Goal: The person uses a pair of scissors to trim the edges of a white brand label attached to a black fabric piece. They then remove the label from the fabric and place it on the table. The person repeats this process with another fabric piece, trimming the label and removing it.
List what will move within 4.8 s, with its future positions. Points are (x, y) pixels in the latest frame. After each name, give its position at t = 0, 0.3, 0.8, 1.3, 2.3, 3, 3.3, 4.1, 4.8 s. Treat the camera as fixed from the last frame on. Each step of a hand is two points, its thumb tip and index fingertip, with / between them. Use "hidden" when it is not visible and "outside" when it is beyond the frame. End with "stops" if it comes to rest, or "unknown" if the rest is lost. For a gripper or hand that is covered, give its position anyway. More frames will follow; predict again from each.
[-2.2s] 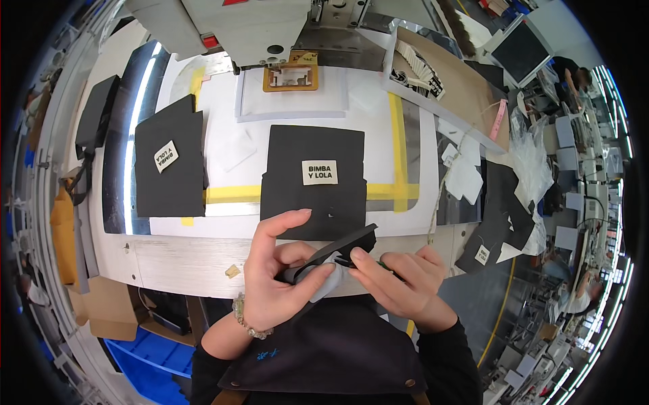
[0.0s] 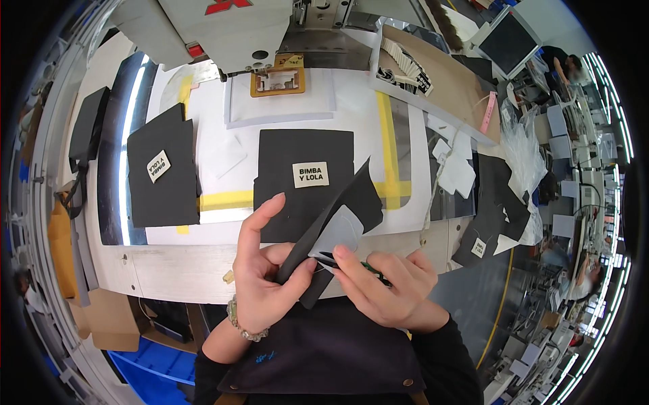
left hand: (308, 261)/(272, 198) (305, 264)/(268, 203) (307, 264)/(277, 221) (309, 263)/(279, 219) (310, 264)/(276, 215) (310, 261)/(273, 211) (311, 265)/(279, 213) (305, 265)/(273, 209) (308, 268)/(281, 210)

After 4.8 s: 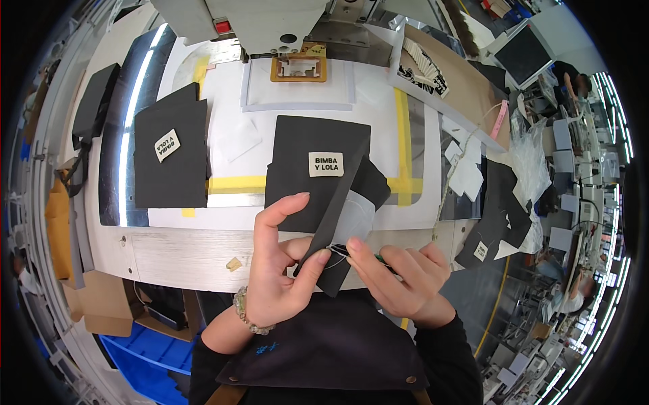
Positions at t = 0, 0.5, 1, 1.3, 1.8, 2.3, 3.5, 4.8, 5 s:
black fabric piece: (342, 215) (348, 210) (341, 215) (328, 240) (316, 234) (325, 223) (313, 216) stops
green-handled thread snips: (367, 257) (373, 259) (375, 256) (402, 213) (383, 232) (401, 230) (376, 259) stops
white label backing patch: (355, 219) (363, 222) (355, 222) (344, 235) (334, 237) (347, 229) (330, 221) stops
left hand: (321, 258)/(299, 197) (327, 260)/(305, 194) (325, 256)/(299, 193) (312, 244)/(289, 186) (312, 238)/(283, 178) (334, 261)/(294, 179) (327, 254)/(283, 173) (328, 254)/(288, 170) (330, 256)/(291, 171)
right hand: (366, 259)/(357, 243) (379, 264)/(353, 243) (368, 254)/(361, 240) (374, 237)/(368, 200) (352, 241)/(355, 233) (367, 230)/(379, 207) (371, 257)/(359, 243) (372, 255)/(352, 244) (368, 251)/(352, 244)

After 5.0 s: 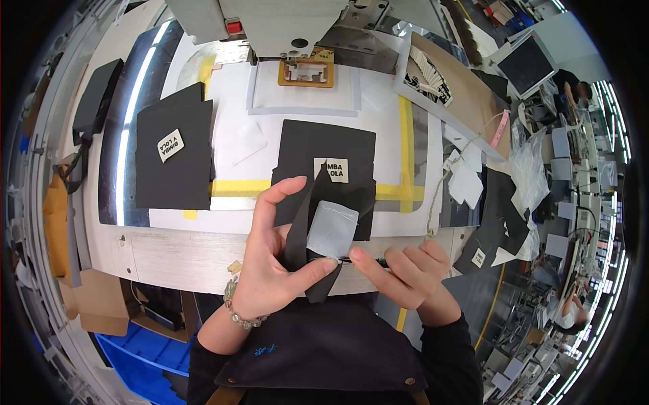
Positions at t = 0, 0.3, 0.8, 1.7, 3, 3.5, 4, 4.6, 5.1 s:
black fabric piece: (318, 223) (319, 222) (318, 220) (325, 223) (328, 226) (324, 238) (320, 240) (319, 241) (324, 252)
white label backing patch: (333, 230) (335, 229) (333, 226) (340, 232) (343, 234) (340, 249) (337, 249) (336, 251) (341, 262)
left hand: (334, 262)/(297, 177) (334, 260)/(295, 176) (330, 261)/(290, 178) (336, 265)/(306, 183) (338, 267)/(313, 189) (325, 279)/(324, 194) (324, 274)/(318, 190) (319, 281)/(326, 191) (322, 289)/(338, 202)
right hand: (370, 257)/(356, 251) (378, 258)/(361, 244) (382, 264)/(360, 246) (363, 264)/(358, 252) (367, 269)/(356, 260) (364, 266)/(348, 247) (373, 259)/(347, 250) (374, 267)/(339, 254) (367, 262)/(338, 270)

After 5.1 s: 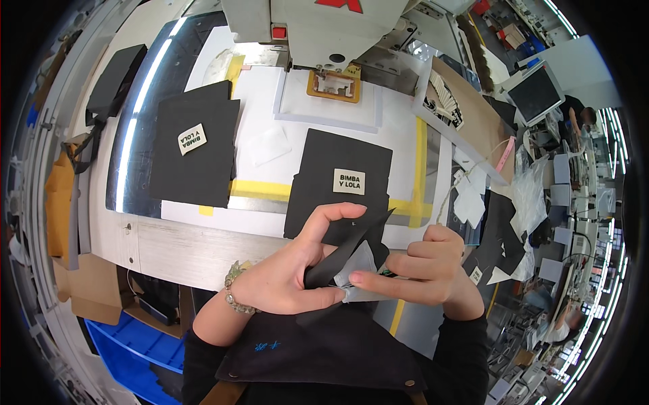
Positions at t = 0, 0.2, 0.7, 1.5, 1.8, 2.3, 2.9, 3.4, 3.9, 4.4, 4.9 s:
black fabric piece: (343, 257) (346, 256) (350, 231) (350, 225) (339, 222) (340, 227) (344, 230) (346, 236) (347, 231) (339, 221) (336, 211)
green-handled thread snips: (382, 274) (385, 276) (401, 225) (396, 235) (394, 251) (385, 254) (389, 256) (387, 259) (393, 256) (389, 263) (392, 261)
white label backing patch: (358, 268) (361, 268) (352, 255) (339, 245) (329, 245) (332, 248) (336, 253) (339, 256) (340, 254) (333, 244) (329, 238)
left hand: (338, 293)/(359, 212) (341, 292)/(361, 207) (332, 268)/(352, 189) (345, 253)/(341, 186) (336, 255)/(329, 188) (337, 258)/(328, 190) (340, 265)/(332, 193) (343, 268)/(337, 193) (342, 267)/(336, 194) (348, 257)/(315, 191) (343, 252)/(307, 192)
right hand: (380, 269)/(356, 275) (379, 273)/(358, 275) (372, 244)/(367, 230) (378, 245)/(386, 216) (377, 258)/(375, 238) (378, 259)/(372, 244) (379, 262)/(375, 245) (380, 262)/(370, 249) (382, 260)/(377, 244) stops

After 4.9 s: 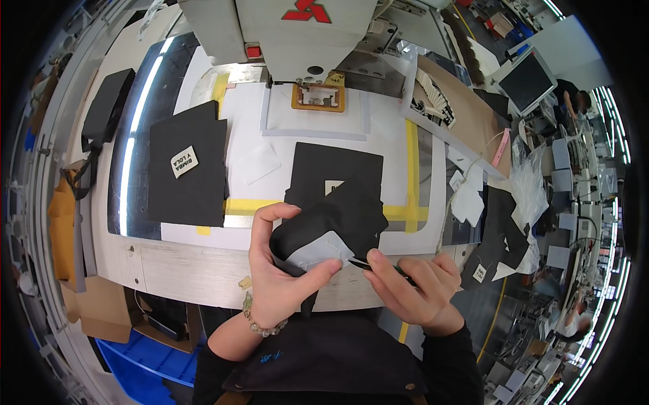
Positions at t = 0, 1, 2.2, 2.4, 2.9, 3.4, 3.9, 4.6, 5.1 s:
black fabric piece: (327, 225) (331, 227) (331, 227) (331, 227) (338, 228) (335, 228) (338, 229) (345, 240) (347, 245)
white label backing patch: (320, 252) (323, 254) (325, 254) (323, 254) (330, 255) (328, 255) (330, 257) (336, 265) (337, 269)
left hand: (337, 265)/(296, 209) (341, 269)/(302, 208) (343, 267)/(300, 208) (342, 266)/(299, 210) (348, 270)/(311, 209) (348, 266)/(302, 208) (348, 270)/(305, 211) (347, 279)/(319, 214) (348, 283)/(324, 216)
right hand: (375, 267)/(372, 255) (374, 270)/(374, 255) (377, 270)/(381, 250) (376, 271)/(381, 251) (388, 268)/(378, 260) (383, 271)/(387, 254) (380, 269)/(380, 258) (392, 271)/(381, 257) (397, 270)/(378, 261)

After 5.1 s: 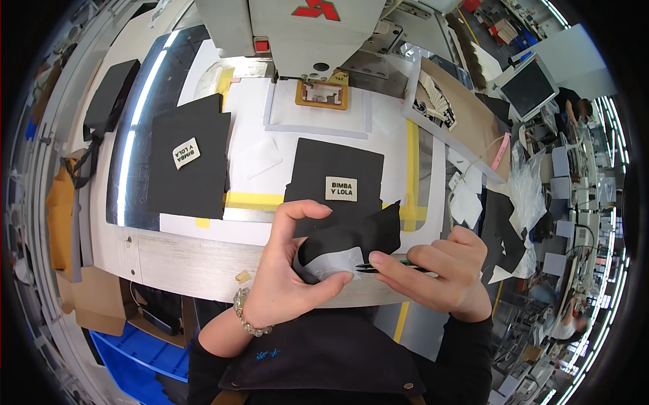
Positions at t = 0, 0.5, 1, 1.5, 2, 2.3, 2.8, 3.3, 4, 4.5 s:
black fabric piece: (347, 240) (352, 245) (355, 248) (352, 248) (328, 233) (354, 232) (356, 236) (330, 231) (335, 221) (418, 153)
green-handled thread snips: (396, 267) (397, 269) (395, 270) (412, 199) (380, 199) (386, 202) (382, 209) (336, 211) (367, 184) (453, 131)
white label backing patch: (336, 263) (340, 267) (341, 268) (350, 266) (340, 252) (354, 250) (353, 249) (347, 251) (315, 250) (309, 257)
left hand: (347, 278)/(325, 210) (349, 281)/(335, 213) (354, 290)/(338, 210) (346, 265)/(346, 204) (291, 217)/(286, 177) (327, 253)/(339, 244) (327, 249)/(341, 238) (318, 251)/(336, 240) (302, 268)/(313, 260) (281, 259)/(288, 257)
right hand: (396, 267)/(378, 257) (403, 271)/(377, 259) (393, 269)/(377, 266) (377, 248)/(368, 189) (357, 238)/(366, 233) (363, 220)/(360, 226) (354, 223)/(353, 228) (336, 220)/(339, 211) (355, 190)/(360, 182) (433, 134)/(437, 130)

